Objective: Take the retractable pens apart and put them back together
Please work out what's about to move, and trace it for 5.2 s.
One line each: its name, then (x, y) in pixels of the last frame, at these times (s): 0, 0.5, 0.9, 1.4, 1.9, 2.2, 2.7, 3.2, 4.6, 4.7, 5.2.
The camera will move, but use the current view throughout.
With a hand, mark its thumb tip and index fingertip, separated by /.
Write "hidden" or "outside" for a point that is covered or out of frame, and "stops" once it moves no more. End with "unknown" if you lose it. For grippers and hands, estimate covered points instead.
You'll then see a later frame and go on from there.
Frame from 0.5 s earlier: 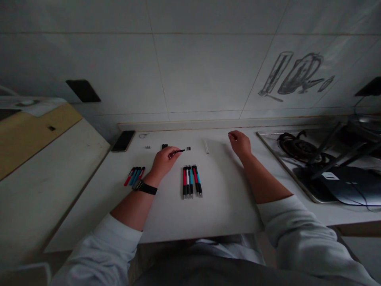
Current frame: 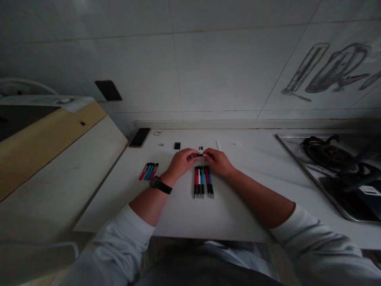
black pen grip section: (197, 155) (203, 155) (202, 154) (203, 156) (208, 153) (208, 154) (206, 156) (205, 156) (187, 145) (183, 143) (181, 144)
left hand: (199, 158)/(199, 155) (198, 157)/(196, 162) (197, 155)/(194, 162) (198, 156)/(195, 164) (189, 149)/(191, 155) (165, 140)/(167, 139) (166, 145)/(168, 147) (164, 146)/(166, 146) (190, 152)/(190, 143) (185, 149)/(184, 141) (182, 149)/(181, 144)
right hand: (204, 155)/(203, 158) (207, 152)/(209, 161) (206, 154)/(205, 157) (204, 159)/(204, 157) (209, 154)/(207, 153) (207, 155)/(206, 154) (206, 157)/(204, 156) (206, 158)/(203, 157) (207, 156)/(206, 146) (207, 156)/(206, 146) (208, 157)/(204, 149)

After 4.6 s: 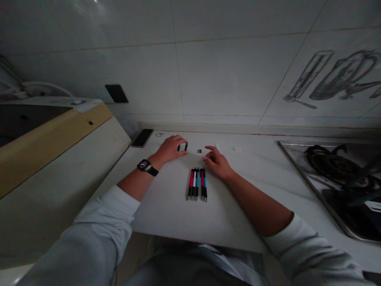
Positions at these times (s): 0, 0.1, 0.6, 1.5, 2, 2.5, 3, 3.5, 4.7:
blue retractable pen barrel: (205, 181) (205, 181) (205, 181) (205, 181) (209, 182) (204, 165) (202, 156) (199, 158) (198, 157)
black pen grip section: (205, 193) (205, 193) (205, 193) (205, 193) (208, 193) (212, 175) (216, 159) (212, 161) (212, 160)
left hand: (189, 154)/(189, 146) (185, 150)/(184, 143) (182, 151)/(182, 146) (195, 157)/(197, 156) (195, 160)/(197, 160) (200, 164)/(201, 161) (191, 156)/(192, 155) stops
right hand: (204, 159)/(205, 149) (205, 159)/(204, 149) (205, 160)/(202, 152) (207, 173)/(205, 169) (211, 177)/(211, 171) (209, 169)/(206, 167) (212, 159)/(210, 158) (211, 159)/(209, 163) (210, 160)/(208, 160)

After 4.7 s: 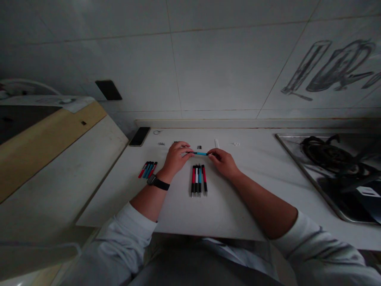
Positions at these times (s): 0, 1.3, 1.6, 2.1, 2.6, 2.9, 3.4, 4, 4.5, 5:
blue retractable pen barrel: (199, 153) (199, 155) (199, 156) (191, 149) (193, 155) (172, 150) (156, 171) stops
thin white ink refill: hidden hidden hidden (205, 153) (204, 154) (205, 154) (205, 154) (205, 155) (205, 152) (214, 145)
left hand: (193, 154)/(193, 153) (195, 155)/(195, 153) (195, 156)/(195, 154) (186, 149)/(189, 146) (189, 153)/(189, 150) (171, 144)/(172, 140) (163, 162)/(161, 164) (161, 164)/(160, 164) (159, 166)/(159, 163) (187, 156)/(186, 154)

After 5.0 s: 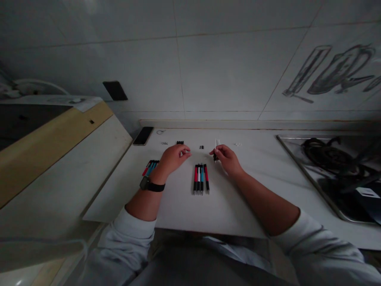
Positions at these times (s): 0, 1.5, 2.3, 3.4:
black pen grip section: (215, 156) (195, 158) stops
thin white ink refill: (217, 145) (202, 156) (204, 156) (206, 155)
left hand: (190, 155)/(189, 153) (199, 158)/(200, 158) stops
right hand: (214, 150)/(214, 152) (229, 143)/(231, 140) (224, 155)/(223, 151) (211, 157)/(209, 155)

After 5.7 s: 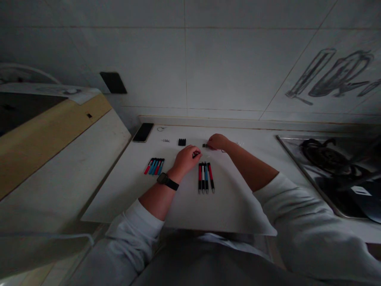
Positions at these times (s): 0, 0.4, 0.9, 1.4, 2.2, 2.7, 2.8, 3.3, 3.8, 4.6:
black pen grip section: (195, 154) (196, 154) (195, 155) (195, 155) (195, 156) (199, 155) (200, 156) (205, 157) (210, 154) (207, 153)
left hand: (200, 155)/(200, 155) (200, 156)/(200, 155) (199, 156)/(199, 156) (199, 156)/(199, 156) (199, 157)/(199, 157) (203, 158)/(202, 153) (205, 159)/(204, 152) (209, 160)/(208, 154) (205, 154)/(203, 159) (203, 152)/(198, 159)

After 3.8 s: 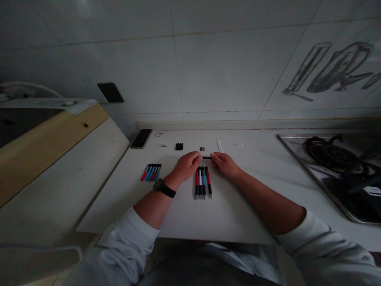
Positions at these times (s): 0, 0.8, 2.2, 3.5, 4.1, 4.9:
black pen grip section: (207, 157) (203, 156) (205, 157) (206, 160) (208, 160) (184, 144)
left hand: (201, 158)/(200, 162) (199, 156)/(195, 163) (174, 143)/(177, 141) (165, 147)/(168, 144) (207, 167)/(212, 157) (183, 149)/(186, 144)
right hand: (210, 153)/(212, 164) (208, 157)/(208, 159) (207, 159)/(207, 158) (207, 161)/(205, 159) (208, 162)/(207, 153) (208, 159)/(207, 155)

